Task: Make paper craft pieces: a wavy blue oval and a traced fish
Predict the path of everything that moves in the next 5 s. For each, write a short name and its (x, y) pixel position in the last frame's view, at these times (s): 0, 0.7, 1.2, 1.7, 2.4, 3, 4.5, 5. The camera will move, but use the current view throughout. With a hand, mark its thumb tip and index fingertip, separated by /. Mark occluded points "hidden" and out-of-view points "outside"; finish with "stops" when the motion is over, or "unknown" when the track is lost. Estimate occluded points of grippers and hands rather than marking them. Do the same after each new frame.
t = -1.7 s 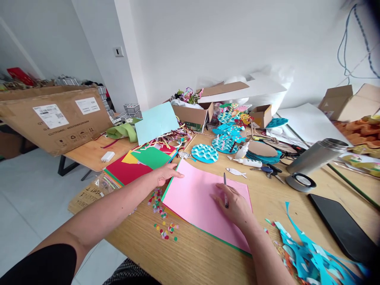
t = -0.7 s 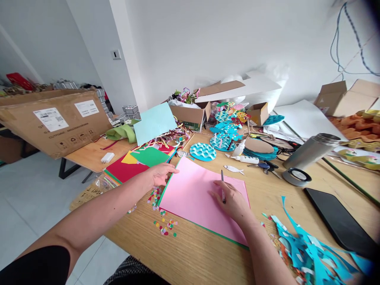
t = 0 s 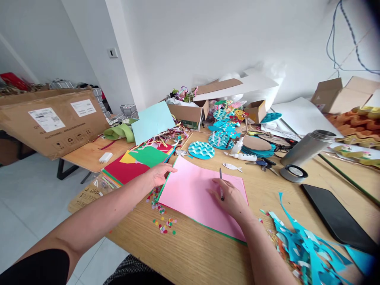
pink-topped stack of paper sheets: (199, 195) (204, 196) (201, 199) (197, 202) (193, 212) (194, 214) (193, 205) (193, 205)
silver pen: (221, 184) (223, 184) (219, 183) (219, 236) (217, 246) (222, 243) (256, 189) (255, 184)
left hand: (180, 172)/(174, 167) (186, 179)/(184, 173) unknown
right hand: (211, 189)/(211, 182) (213, 188)/(212, 182) (205, 198)/(208, 182) (216, 242)/(205, 226) (198, 259)/(204, 240) (199, 261)/(208, 240) (262, 193)/(253, 189) (257, 189)/(253, 190)

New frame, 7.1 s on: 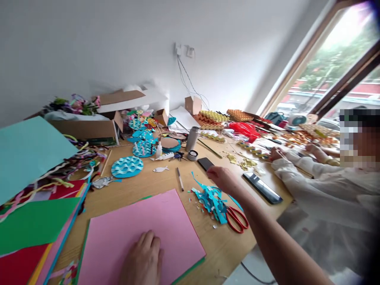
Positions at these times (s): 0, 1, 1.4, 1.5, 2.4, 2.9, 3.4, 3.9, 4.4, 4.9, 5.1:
pink-topped stack of paper sheets: (140, 236) (140, 236) (140, 236) (140, 236) (140, 236) (149, 238) stops
red-handled scissors: (233, 215) (246, 212) (245, 213) (245, 212) (184, 192) (182, 195) (180, 198) (183, 195) (183, 194) stops
left hand: (156, 247)/(161, 249) (158, 251)/(161, 252) (158, 257)/(161, 255) (159, 258)/(161, 257) (157, 195)/(160, 191) (155, 194)/(159, 191) (160, 196)/(161, 190) (162, 198)/(163, 190) (161, 200)/(163, 197) stops
right hand: (209, 178)/(205, 181) (256, 213)/(250, 214) (257, 218)/(250, 214) (256, 217)/(249, 214) (182, 193)/(183, 193) (182, 195)/(183, 196) (181, 198)/(182, 198) (180, 193)/(183, 193) stops

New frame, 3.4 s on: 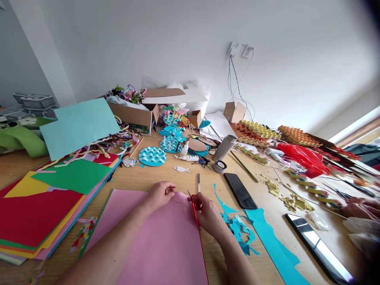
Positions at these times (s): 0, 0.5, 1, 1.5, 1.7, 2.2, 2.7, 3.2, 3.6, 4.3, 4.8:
red-handled scissors: (195, 205) (200, 204) (200, 202) (200, 202) (202, 201) (202, 201) (211, 207) (210, 212) (206, 210) stops
left hand: (174, 193)/(176, 189) (175, 197)/(178, 189) (174, 198)/(176, 196) (173, 199)/(175, 196) (172, 198)/(175, 195) (173, 195)/(177, 194) (173, 194)/(177, 193) (173, 193)/(176, 189) stops
right hand: (195, 205)/(196, 206) (195, 200)/(199, 202) (195, 197)/(199, 201) (195, 199)/(200, 202) (193, 199)/(199, 201) (194, 200)/(199, 198) (207, 210)/(212, 212) (206, 218)/(222, 219) (201, 216)/(217, 213) stops

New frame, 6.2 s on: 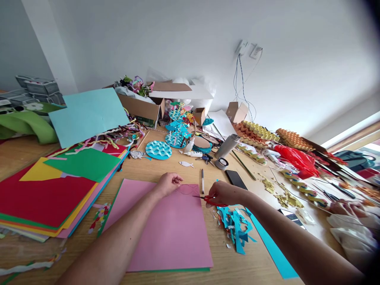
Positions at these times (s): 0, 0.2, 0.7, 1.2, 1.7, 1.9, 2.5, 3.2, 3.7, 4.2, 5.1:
red-handled scissors: (208, 199) (208, 199) (208, 200) (206, 200) (205, 200) (204, 200) (203, 200) (201, 200) (201, 200) (200, 200) (197, 199)
right hand: (205, 204)/(212, 207) (205, 203)/(215, 207) (202, 203)/(216, 206) (204, 203)/(215, 206) (200, 204)/(215, 205) (202, 203)/(216, 205) (200, 202)/(211, 205) stops

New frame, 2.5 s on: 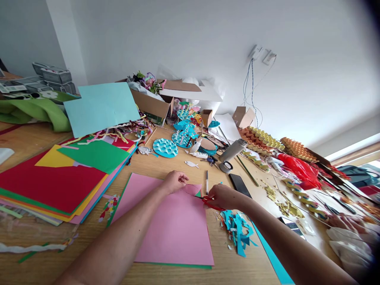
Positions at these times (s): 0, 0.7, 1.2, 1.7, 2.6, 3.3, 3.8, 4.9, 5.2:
red-handled scissors: (207, 200) (206, 200) (205, 200) (205, 200) (202, 200) (200, 201) (199, 200) stops
right hand: (204, 202)/(215, 206) (204, 202)/(214, 206) (204, 202)/(213, 206) (205, 202)/(213, 206) (202, 201)/(210, 206) (198, 202)/(205, 207) (199, 200)/(201, 206) (197, 200)/(201, 203) (196, 199)/(202, 203)

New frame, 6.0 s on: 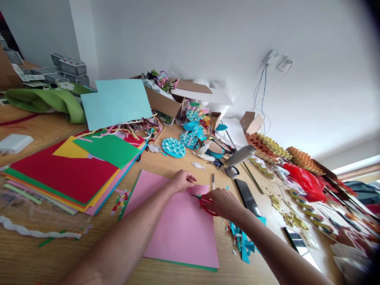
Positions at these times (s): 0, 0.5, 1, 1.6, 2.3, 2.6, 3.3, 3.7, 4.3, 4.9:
pink-topped stack of paper sheets: (173, 214) (174, 214) (174, 214) (174, 214) (174, 214) (174, 214) (169, 214) (168, 214) (168, 213) (165, 213)
red-handled scissors: (204, 200) (204, 201) (203, 200) (203, 201) (202, 201) (205, 204) (197, 215) (189, 205) (189, 201) (189, 201)
left hand: (193, 186)/(197, 182) (193, 186)/(197, 182) (193, 186)/(197, 182) (193, 186)/(197, 182) (193, 186)/(197, 181) (193, 185)/(196, 181) (197, 179)/(196, 179) stops
right hand: (204, 202)/(209, 204) (201, 203)/(209, 205) (202, 201)/(210, 205) (202, 202)/(208, 203) (201, 202)/(208, 205) (203, 207)/(210, 207) (198, 213)/(203, 222) (189, 202)/(195, 210) (188, 199)/(192, 208) (188, 195)/(191, 207)

